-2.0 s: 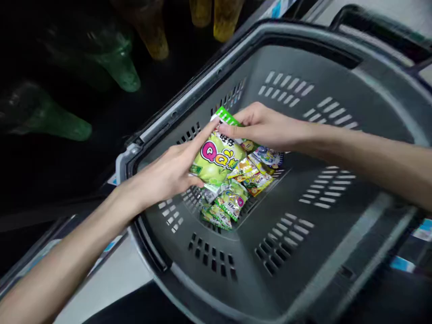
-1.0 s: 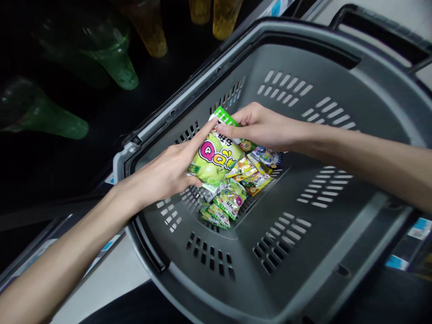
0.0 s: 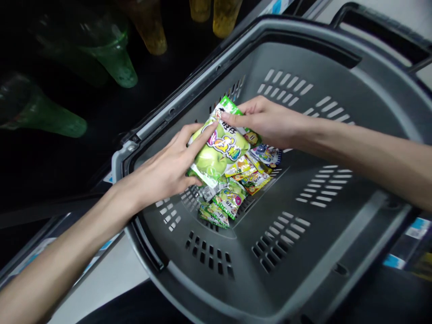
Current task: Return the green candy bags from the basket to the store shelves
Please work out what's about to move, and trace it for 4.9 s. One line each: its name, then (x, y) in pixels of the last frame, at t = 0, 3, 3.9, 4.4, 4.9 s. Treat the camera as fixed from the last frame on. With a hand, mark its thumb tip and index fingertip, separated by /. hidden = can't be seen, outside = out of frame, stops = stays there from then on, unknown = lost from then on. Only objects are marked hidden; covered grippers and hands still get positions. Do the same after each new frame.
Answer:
green apple QQ candy bag: (219, 147) (217, 138) (201, 106) (212, 122) (212, 126)
left hand: (204, 179)/(223, 124) (187, 161)/(201, 114) (188, 136)/(169, 93) (202, 162)/(197, 122) (203, 166)/(197, 138)
right hand: (219, 117)/(225, 129) (227, 104)/(233, 117) (232, 90)/(234, 97) (231, 83)/(239, 98) (229, 87)/(236, 101)

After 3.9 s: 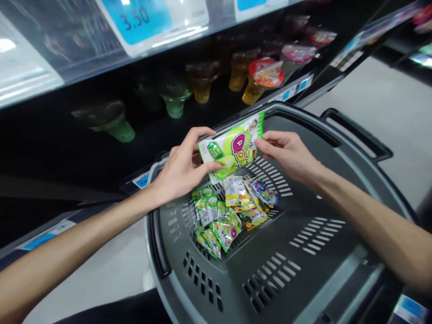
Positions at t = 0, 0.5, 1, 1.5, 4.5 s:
green apple QQ candy bag: (233, 148) (237, 160) (236, 162) (235, 164) (255, 199)
left hand: (220, 165)/(215, 135) (222, 186)/(224, 155) (222, 189)/(221, 166) (220, 191)/(221, 171) (246, 200)/(254, 198)
right hand: (257, 144)/(255, 147) (259, 142)/(260, 149) (257, 143)/(256, 150) (255, 144)/(254, 151) outside

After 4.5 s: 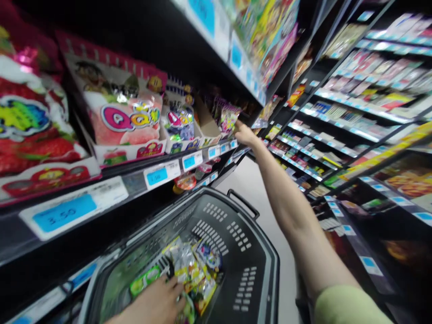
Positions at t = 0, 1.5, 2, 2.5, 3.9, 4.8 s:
green apple QQ candy bag: (184, 308) hidden hidden hidden (156, 269) (162, 247)
green apple QQ candy bag: outside outside outside outside (171, 283) (202, 231)
left hand: (174, 314)/(183, 305) (150, 317)/(155, 321) outside outside (163, 236)/(173, 246) (154, 233)/(168, 230)
right hand: (234, 132)/(230, 122) outside outside outside (185, 248)/(187, 242) (212, 214)/(208, 216)

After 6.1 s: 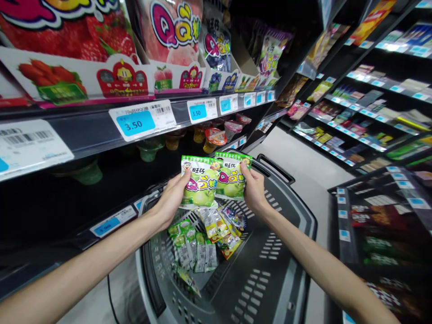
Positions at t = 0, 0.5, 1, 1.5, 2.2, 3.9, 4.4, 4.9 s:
green apple QQ candy bag: (199, 182) (206, 191) (202, 185) (187, 169) (194, 171) (194, 170) (190, 165) (190, 164)
green apple QQ candy bag: (232, 176) (226, 174) (219, 185) (236, 167) (233, 170) (213, 191) (203, 189) (200, 190)
left hand: (192, 167)/(201, 171) (197, 171)/(208, 177) (198, 178)/(200, 190) (187, 181)/(183, 158) (191, 184)/(183, 153) (209, 189)/(203, 181) (195, 177)/(194, 174) (190, 176)/(189, 176)
right hand: (243, 165)/(235, 169) (228, 176)/(216, 180) (205, 200)/(209, 179) (237, 167)/(242, 160) (228, 175)/(243, 155) (217, 187)/(214, 183) unknown

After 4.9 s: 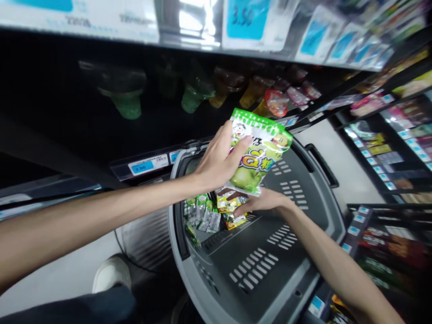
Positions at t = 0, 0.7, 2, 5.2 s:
green apple QQ candy bag: (257, 121) (295, 116) (367, 118) outside
green apple QQ candy bag: (257, 157) (313, 139) (404, 117) outside
left hand: (252, 136)/(245, 137) (318, 143)/(304, 93) outside/(421, 107) outside
right hand: (236, 217)/(217, 188) (311, 144)/(308, 128) (367, 121)/(382, 117) outside

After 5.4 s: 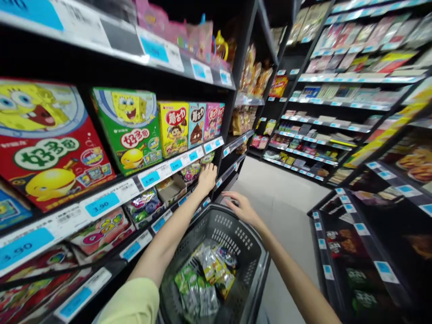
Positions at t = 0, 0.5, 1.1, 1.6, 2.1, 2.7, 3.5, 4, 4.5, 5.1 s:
yellow pineapple QQ candy bag: (211, 264) (211, 264) (211, 264) (208, 261) (211, 256) (215, 250) (222, 242) (214, 233) stops
left hand: (213, 175)/(215, 170) (209, 255)/(213, 255) (197, 266)/(199, 261) (197, 266)/(199, 260) (199, 267)/(201, 262) (215, 265)/(211, 245) (216, 259)/(214, 227) (213, 252)/(208, 223) unknown
right hand: (226, 201)/(222, 197) (229, 277)/(226, 274) (203, 282)/(208, 265) (208, 282)/(210, 266) (206, 268)/(206, 267) (214, 238)/(221, 233) (228, 238)/(233, 230) (215, 233)/(217, 224) (216, 232)/(218, 223) (218, 230)/(219, 221)

